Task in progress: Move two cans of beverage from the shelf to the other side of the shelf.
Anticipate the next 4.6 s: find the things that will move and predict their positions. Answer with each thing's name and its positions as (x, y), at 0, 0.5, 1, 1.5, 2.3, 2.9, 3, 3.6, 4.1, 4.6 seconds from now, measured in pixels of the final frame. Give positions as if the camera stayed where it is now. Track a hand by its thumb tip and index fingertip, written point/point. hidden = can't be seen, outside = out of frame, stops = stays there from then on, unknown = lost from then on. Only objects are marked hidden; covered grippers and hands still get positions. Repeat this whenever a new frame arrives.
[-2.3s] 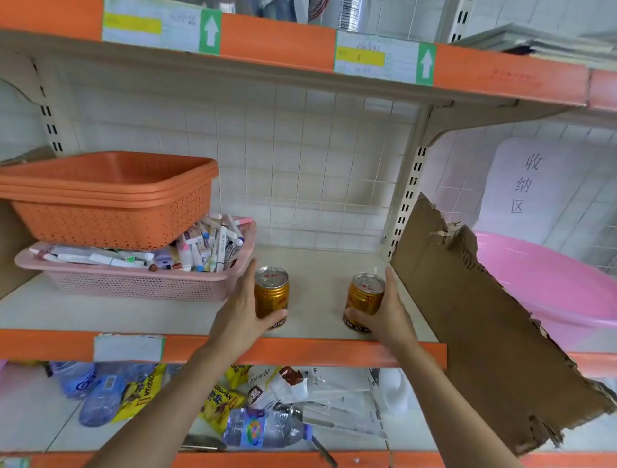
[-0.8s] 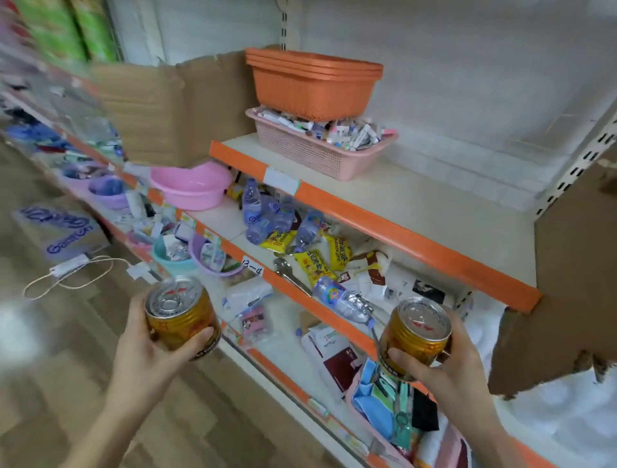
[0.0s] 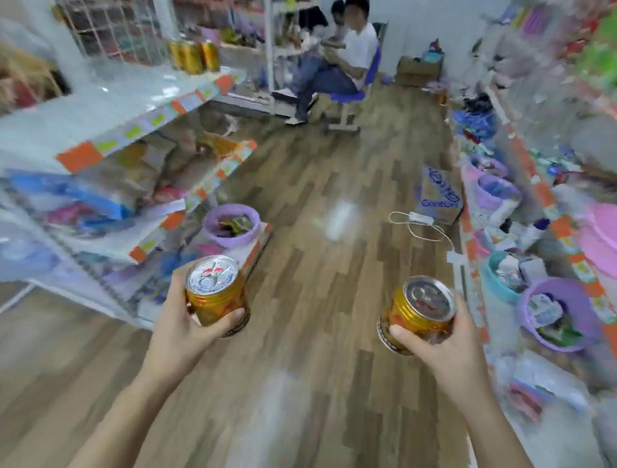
gold drink can: (217, 294) outside outside outside outside outside outside outside outside outside
gold drink can: (416, 315) (157, 241) outside outside outside outside outside outside outside outside
left hand: (245, 318)/(215, 265) outside outside outside outside outside outside outside outside outside
right hand: (382, 336)/(417, 288) (137, 273)/(138, 222) outside outside outside outside outside outside outside outside

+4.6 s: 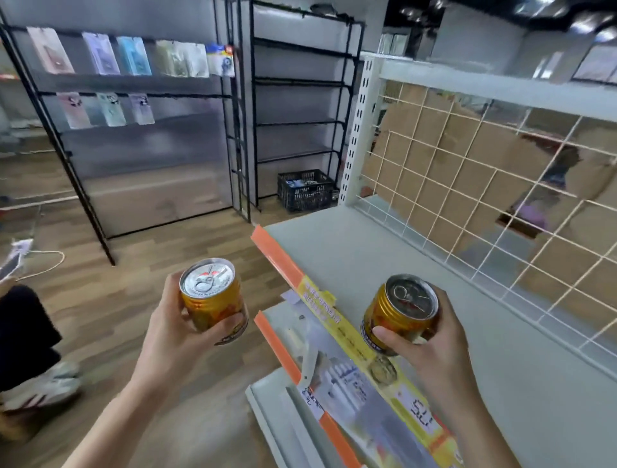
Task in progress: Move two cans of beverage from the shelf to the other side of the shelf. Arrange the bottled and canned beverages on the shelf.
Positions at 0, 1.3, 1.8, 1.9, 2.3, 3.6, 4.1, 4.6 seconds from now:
gold drink can: (214, 300) (283, 214) (282, 215) (282, 215) (282, 215) hidden hidden hidden
gold drink can: (400, 314) (301, 227) (301, 230) (301, 230) (301, 230) hidden hidden hidden
left hand: (245, 325)/(213, 277) (282, 223)/(291, 195) (273, 224)/(281, 193) (273, 238)/(289, 217) (319, 336)/(341, 323) outside unknown
right hand: (371, 336)/(399, 290) (275, 223)/(313, 212) (319, 269)/(343, 250) (332, 297)/(358, 279) outside unknown

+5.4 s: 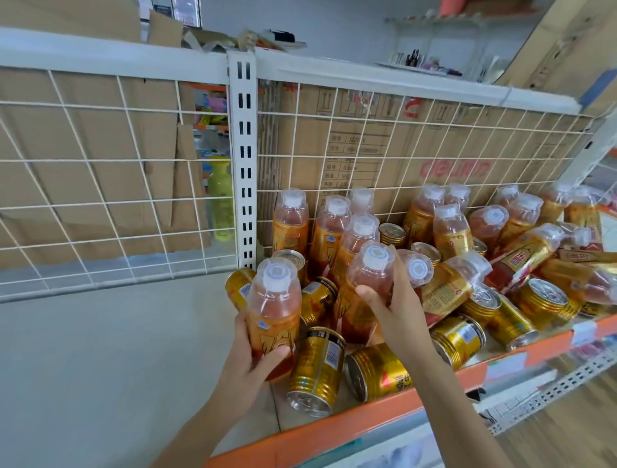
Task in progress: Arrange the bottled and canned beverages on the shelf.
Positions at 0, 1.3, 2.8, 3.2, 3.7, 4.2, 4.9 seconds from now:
orange drink bottle with clear cap: (274, 317) (274, 317) (254, 315) (258, 317) (260, 318) (254, 331) (254, 331)
gold drink can: (316, 371) (321, 367) (324, 360) stops
gold drink can: (242, 289) (242, 289) (251, 288) (262, 298) (254, 293) (178, 252) (223, 243)
left hand: (294, 349)/(265, 303) (279, 361)/(260, 312) (251, 278)/(250, 264) (247, 270)/(268, 279) (271, 309)/(263, 276) (160, 256)/(164, 227) (237, 284)/(223, 199)
right hand: (356, 282)/(386, 243) (320, 332)/(315, 336) (265, 279)/(259, 258) (263, 283)/(261, 257) (263, 287)/(262, 256) (197, 293)/(209, 216) (223, 266)/(228, 198)

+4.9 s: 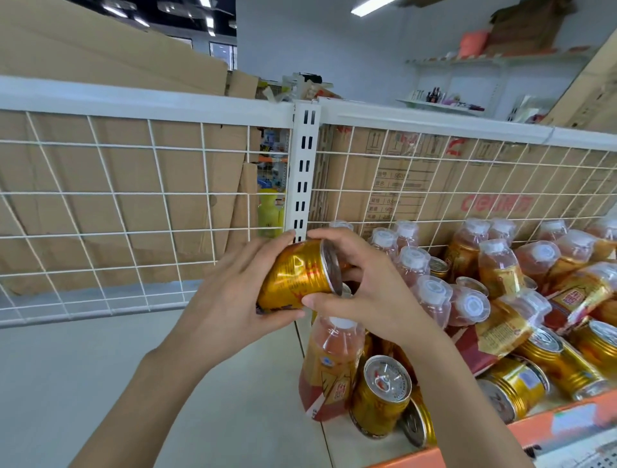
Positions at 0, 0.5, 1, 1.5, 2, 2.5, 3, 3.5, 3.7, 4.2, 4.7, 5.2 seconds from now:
orange drink bottle with clear cap: (332, 365) (332, 358) (333, 355) (340, 354) (356, 348) (352, 351) (302, 354) (292, 358) (293, 358) (291, 357) (293, 357) (305, 353)
gold drink can: (299, 275) (281, 307) (303, 322) (315, 316) stops
gold drink can: (368, 333) (368, 333) (368, 333) (368, 333) (368, 333) (368, 333) (353, 346) (351, 352) (351, 351) (343, 352) (353, 339) (361, 333)
left hand: (309, 315)/(296, 233) (301, 321)/(278, 292) (318, 342)/(302, 311) (318, 303)/(308, 270) (385, 307)/(363, 277) (375, 310)/(355, 297) (329, 316)/(314, 302) (323, 321)/(310, 300) (330, 322)/(313, 301) (324, 322)/(313, 301) (322, 334)/(313, 301) (327, 396)/(304, 324)
right hand: (303, 298)/(303, 232) (326, 306)/(317, 297) (336, 311)/(327, 288) (411, 301)/(400, 275) (438, 303)/(422, 279) (421, 301)/(392, 278) (338, 343)/(345, 325) (335, 338)/(352, 325) (337, 343)/(348, 318) (330, 331)/(327, 324) (346, 347)/(332, 305) (342, 309)/(337, 274)

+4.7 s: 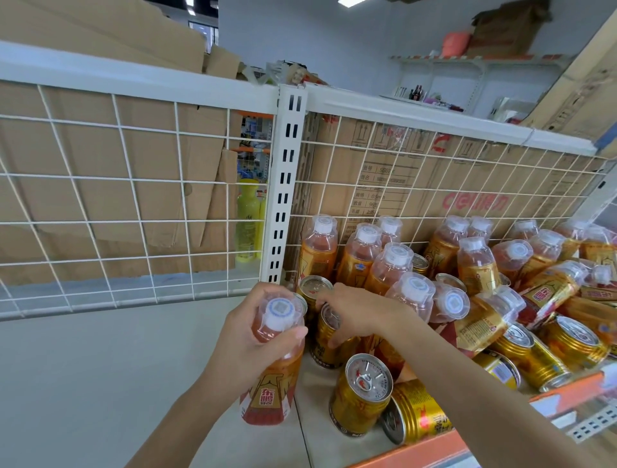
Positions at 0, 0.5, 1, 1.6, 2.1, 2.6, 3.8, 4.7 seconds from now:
orange drink bottle with clear cap: (273, 359) (284, 352) (317, 337) stops
gold drink can: (334, 336) (342, 331) (351, 326) stops
gold drink can: (416, 411) (416, 411) (416, 411) (416, 411) (405, 409) (435, 407) (424, 393) (429, 394)
gold drink can: (496, 371) (496, 371) (496, 371) (496, 371) (494, 386) (483, 386) (493, 391) (530, 372)
left hand: (304, 335)/(295, 299) (308, 397)/(285, 323) (338, 372)/(309, 313) (383, 388)/(379, 351) outside/(403, 401) (443, 432)/(437, 366) (439, 403)/(431, 353) (448, 397)/(431, 354)
right hand: (327, 345)/(313, 301) (324, 307)/(320, 270) (437, 305)/(426, 289) (501, 353)/(487, 343) (493, 401)/(482, 362) (483, 409)/(475, 365) (500, 410)/(482, 358) (578, 395)/(504, 359)

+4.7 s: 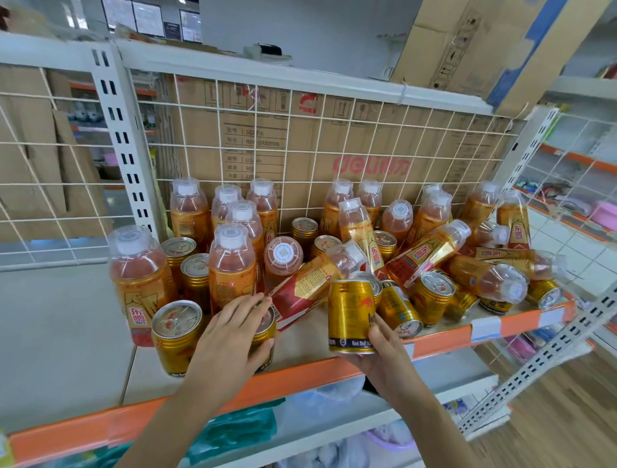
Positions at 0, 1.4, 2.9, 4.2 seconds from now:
gold drink can: (351, 316) (325, 324) stops
orange drink bottle with clear cap: (316, 283) (314, 280) (296, 274) (296, 271)
orange drink bottle with clear cap: (282, 261) (282, 261) (296, 213) (302, 213)
left hand: (270, 340)/(266, 302) (281, 298)/(282, 267) (285, 197)/(290, 183) (308, 233)/(297, 225)
right hand: (361, 328)/(346, 307) (338, 269)/(359, 229) (292, 254)/(284, 228) (309, 284)/(308, 257)

